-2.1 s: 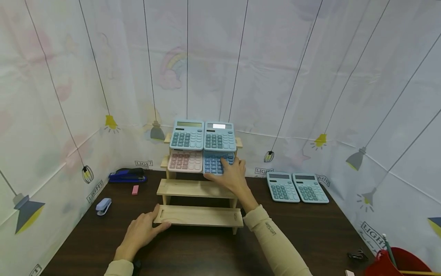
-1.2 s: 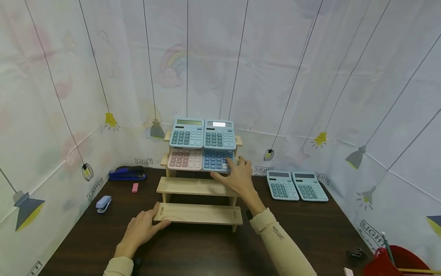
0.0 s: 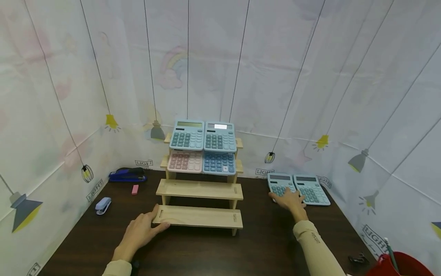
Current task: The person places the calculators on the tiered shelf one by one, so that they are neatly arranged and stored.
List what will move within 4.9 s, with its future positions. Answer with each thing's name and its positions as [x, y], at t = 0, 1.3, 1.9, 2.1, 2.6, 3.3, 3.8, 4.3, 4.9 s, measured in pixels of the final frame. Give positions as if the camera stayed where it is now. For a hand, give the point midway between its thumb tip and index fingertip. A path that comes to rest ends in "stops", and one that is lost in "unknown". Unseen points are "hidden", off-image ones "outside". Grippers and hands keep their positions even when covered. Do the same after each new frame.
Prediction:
light blue calculator: [283, 187] [279, 188] [277, 191] [276, 193] [274, 195] [268, 194] [267, 191] [257, 195] [238, 199]
right hand: [285, 188] [283, 191] [282, 197] [282, 197] [281, 200] [276, 201] [275, 198] [267, 201] [250, 207]

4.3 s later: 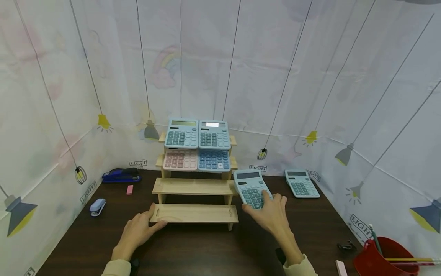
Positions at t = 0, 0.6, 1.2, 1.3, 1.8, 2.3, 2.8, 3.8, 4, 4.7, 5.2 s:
light blue calculator: [252, 189] [235, 194] [222, 193] [220, 191] [214, 188] [203, 186] [192, 184] [179, 183] stops
right hand: [261, 195] [245, 202] [231, 199] [230, 198] [221, 195] [211, 194] [200, 191] [191, 190] [200, 192] [279, 185] [294, 186]

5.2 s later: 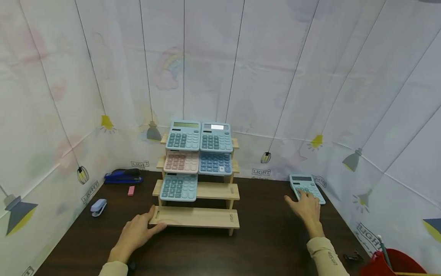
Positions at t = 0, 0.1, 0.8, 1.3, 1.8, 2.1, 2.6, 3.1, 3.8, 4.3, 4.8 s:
light blue calculator: [307, 189] [307, 189] [304, 188] [304, 187] [303, 189] [300, 190] [296, 197] [289, 201] [279, 195] [271, 199] [253, 200]
right hand: [298, 191] [300, 192] [309, 191] [308, 191] [307, 194] [306, 195] [303, 200] [298, 205] [287, 201] [280, 203] [262, 206]

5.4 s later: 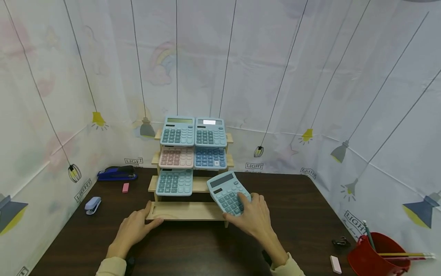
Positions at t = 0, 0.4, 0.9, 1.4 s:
light blue calculator: [229, 194] [219, 192] [215, 187] [211, 185]
right hand: [239, 201] [229, 199] [222, 193] [218, 192]

